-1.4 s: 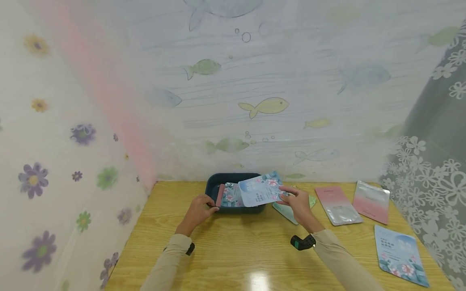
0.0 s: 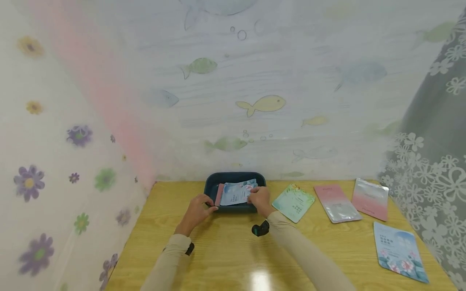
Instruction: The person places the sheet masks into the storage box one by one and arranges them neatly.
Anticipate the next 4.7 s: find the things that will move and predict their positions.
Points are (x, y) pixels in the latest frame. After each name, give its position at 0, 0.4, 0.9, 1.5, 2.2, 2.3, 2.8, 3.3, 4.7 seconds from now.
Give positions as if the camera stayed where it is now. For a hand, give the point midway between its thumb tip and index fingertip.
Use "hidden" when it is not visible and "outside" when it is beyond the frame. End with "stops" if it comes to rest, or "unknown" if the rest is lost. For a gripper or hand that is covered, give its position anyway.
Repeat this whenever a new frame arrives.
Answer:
right hand: (248, 195) (254, 198) (251, 194) (273, 190) (291, 190) (293, 189) (301, 192) (303, 196) (307, 205)

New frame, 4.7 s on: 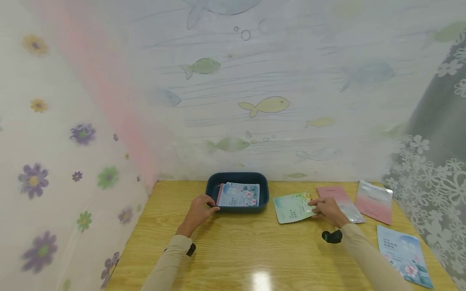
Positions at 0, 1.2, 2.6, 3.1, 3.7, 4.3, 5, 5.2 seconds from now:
green sheet mask packet: (294, 207) (295, 192) (256, 183) (243, 185) (236, 191) stops
right hand: (309, 207) (311, 192) (271, 182) (256, 185) (247, 192) (248, 192) (261, 190) (272, 189)

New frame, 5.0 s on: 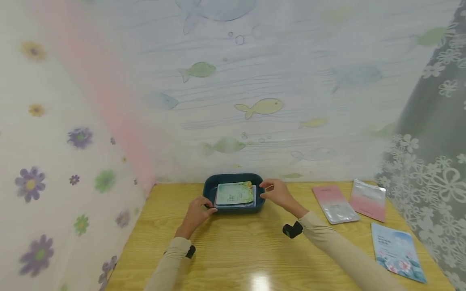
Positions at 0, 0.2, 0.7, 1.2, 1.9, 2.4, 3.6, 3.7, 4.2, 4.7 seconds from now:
pink and silver sheet mask packet: (335, 205) (335, 205) (335, 205) (335, 205) (335, 205) (335, 205) (330, 206) (330, 206) (323, 198) (300, 188)
right hand: (258, 190) (269, 189) (293, 190) (312, 191) (337, 200) (346, 210) (348, 214) (348, 214) (341, 202) (319, 190)

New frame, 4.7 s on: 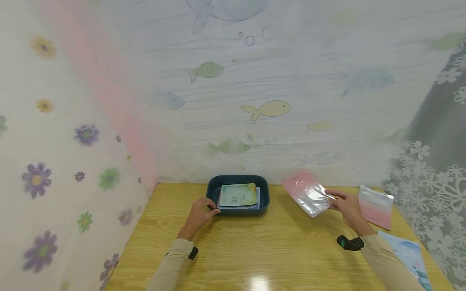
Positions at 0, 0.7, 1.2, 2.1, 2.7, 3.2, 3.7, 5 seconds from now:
pink and silver sheet mask packet: (307, 193) (275, 186) (259, 188) (243, 193) (239, 194) stops
right hand: (324, 195) (292, 183) (274, 181) (256, 183) (254, 183) (256, 185) (274, 187) (346, 203)

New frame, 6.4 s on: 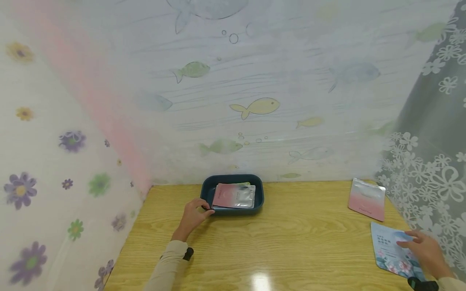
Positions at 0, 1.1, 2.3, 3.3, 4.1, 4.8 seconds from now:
blue floral sheet mask packet: (395, 251) (380, 250) (354, 225) (314, 207) (280, 197) (259, 192)
right hand: (399, 238) (396, 247) (370, 221) (329, 199) (297, 191) (275, 190)

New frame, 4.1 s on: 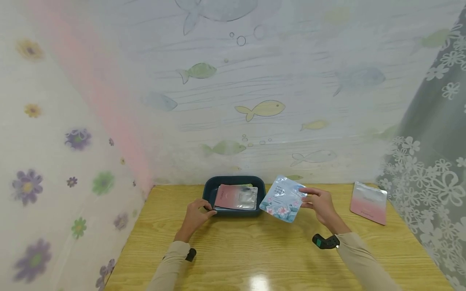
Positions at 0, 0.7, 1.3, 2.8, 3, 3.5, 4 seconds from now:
blue floral sheet mask packet: (283, 199) (262, 193) (247, 193) (236, 196) stops
right hand: (300, 193) (277, 191) (261, 190) (249, 197) (258, 193) (290, 188) (321, 190)

